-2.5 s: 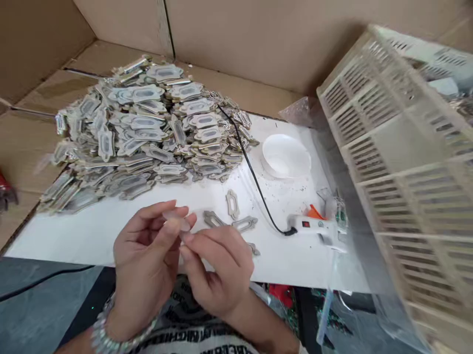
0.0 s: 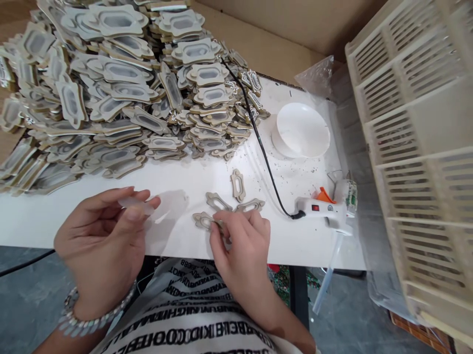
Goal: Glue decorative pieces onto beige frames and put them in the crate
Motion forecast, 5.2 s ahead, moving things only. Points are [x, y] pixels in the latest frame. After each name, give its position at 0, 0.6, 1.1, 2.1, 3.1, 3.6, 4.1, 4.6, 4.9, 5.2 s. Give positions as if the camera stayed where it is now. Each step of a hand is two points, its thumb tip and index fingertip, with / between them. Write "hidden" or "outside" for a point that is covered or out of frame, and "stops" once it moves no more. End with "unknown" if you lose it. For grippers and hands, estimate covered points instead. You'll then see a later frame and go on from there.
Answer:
stack of translucent film pieces: [137, 206] [194, 232] [199, 231] [162, 204] [171, 207] [213, 224] [205, 221] [190, 207] [193, 210] [224, 238]
translucent film piece: hidden hidden hidden hidden hidden hidden [240, 226] [249, 229] stops
left hand: [150, 198]/[130, 192] [208, 237]/[195, 218] [204, 230]/[199, 216] [166, 204]/[146, 192] [178, 210]/[158, 201] [225, 230]/[210, 223] [210, 221]/[196, 212] [198, 214]/[181, 200] [199, 218]/[184, 203] [232, 242]/[220, 222]
right hand: [219, 223]/[213, 224] [200, 249]/[202, 245] [209, 243]/[200, 242] [233, 212]/[227, 216] [234, 208]/[224, 204] [233, 240]/[219, 227] [254, 238]/[240, 231] [266, 240]/[253, 234] [267, 240]/[258, 238] [255, 255]/[251, 257]

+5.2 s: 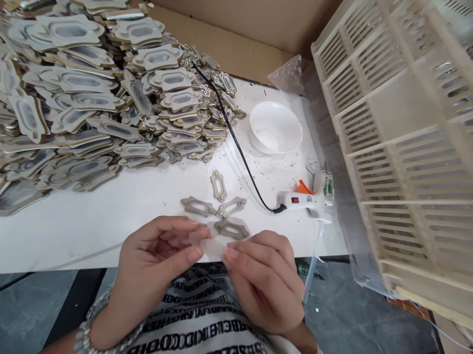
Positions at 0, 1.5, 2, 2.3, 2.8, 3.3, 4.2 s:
stack of translucent film pieces: [198, 241] [158, 211] [159, 212] [184, 240] [189, 242] [176, 235] [174, 233]
translucent film piece: [216, 249] [230, 207] [226, 209] [229, 207] stops
left hand: [208, 245]/[194, 226] [157, 218]/[148, 210] [160, 218]/[149, 209] [183, 241]/[181, 237] [185, 245]/[186, 244] [170, 239]/[169, 234] [171, 236]/[168, 228]
right hand: [231, 255]/[225, 257] [239, 204]/[231, 205] [235, 204]/[231, 205] [217, 234]/[213, 237] [245, 230]/[250, 260] [237, 225]/[245, 252] [230, 233]/[233, 210]

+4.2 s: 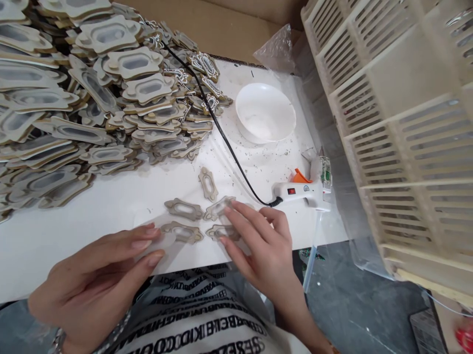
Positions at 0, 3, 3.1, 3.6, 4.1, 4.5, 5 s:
stack of translucent film pieces: [159, 246] [109, 230] [114, 229] [120, 246] [129, 268] [140, 298] [141, 219]
translucent film piece: [220, 208] hidden hidden hidden hidden [212, 217] hidden
translucent film piece: hidden hidden hidden hidden hidden [153, 302] [205, 192]
left hand: [158, 248]/[149, 243] [113, 238]/[117, 220] [122, 247]/[130, 225] [113, 287]/[138, 281] [119, 281]/[139, 275] [136, 290]/[138, 306] [125, 242]/[139, 234]
right hand: [223, 236]/[225, 212] [227, 189]/[222, 185] [227, 193]/[220, 189] [217, 210]/[211, 206] [210, 224]/[201, 223] [164, 308]/[153, 309] [222, 190]/[212, 196]

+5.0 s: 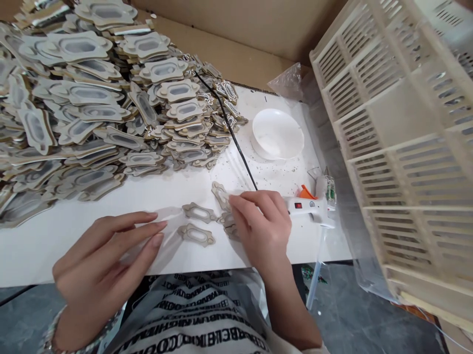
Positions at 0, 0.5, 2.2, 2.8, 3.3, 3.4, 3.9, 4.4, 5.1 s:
white hot glue gun: [313, 206] [313, 206] [313, 206] [313, 206] [320, 198] [322, 195] [323, 190] [305, 146] [285, 162]
beige ornate frame: [221, 196] [219, 191] [261, 218] [292, 214] [316, 210] [323, 209] [251, 173] [230, 168] [204, 148]
left hand: [152, 236]/[165, 230] [157, 235]/[165, 230] [271, 219]/[260, 209] unknown
right hand: [238, 197]/[229, 201] [232, 195]/[223, 196] [292, 244]/[304, 223] [327, 230]/[311, 209] [340, 216]/[316, 206] [343, 221]/[317, 205] [326, 199]/[307, 191] [283, 159]/[275, 167] [249, 173]/[254, 181]

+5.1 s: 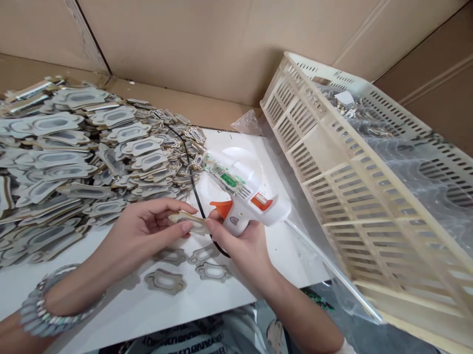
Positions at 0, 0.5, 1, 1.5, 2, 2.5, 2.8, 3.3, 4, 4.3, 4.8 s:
white hot glue gun: [244, 198] [232, 258] [222, 251] [221, 250] [222, 249] [256, 218] [254, 221] [251, 231] [230, 260] [214, 259] [211, 255]
beige ornate frame: [164, 198] [145, 187] [141, 188] [141, 188] [139, 186] [163, 194] [159, 182] [131, 176] [140, 183] [141, 184] [143, 185]
right hand: [205, 217]/[213, 222] [220, 230]/[211, 236] [217, 230]/[204, 239] [218, 230]/[205, 241] [218, 230]/[207, 241] [227, 212]/[229, 215] [228, 217]/[232, 222] [230, 220]/[230, 231] [217, 240]/[210, 251] [209, 244]/[201, 253] [209, 243]/[202, 249]

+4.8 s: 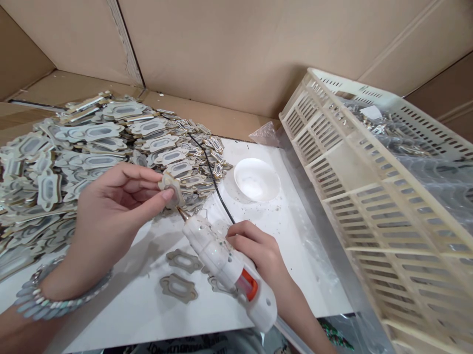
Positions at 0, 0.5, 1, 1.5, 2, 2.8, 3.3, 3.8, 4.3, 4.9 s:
white hot glue gun: [227, 265] [226, 265] [229, 263] [257, 229] [259, 221] [267, 223] [250, 255] [236, 257] stops
beige ornate frame: [172, 191] [173, 191] [170, 190] [139, 150] [150, 115] hidden hidden hidden hidden hidden
beige ornate frame: [183, 261] [183, 261] [183, 261] [183, 261] [183, 261] [191, 253] [182, 196] [172, 199] stops
left hand: [174, 194]/[161, 180] [176, 193]/[163, 181] [172, 190]/[158, 177] [141, 142]/[125, 126] [160, 110]/[144, 101] [185, 248]/[202, 243] [173, 199]/[179, 200] [165, 205]/[169, 208] [166, 210]/[171, 213] [165, 218]/[176, 215]
right hand: [227, 253]/[220, 258] [228, 251]/[220, 259] [230, 250]/[223, 256] [250, 231]/[247, 239] [249, 228]/[250, 235] [250, 227]/[250, 235] [237, 245]/[236, 258] [231, 247]/[222, 253] [230, 247]/[222, 251] [232, 243]/[225, 255]

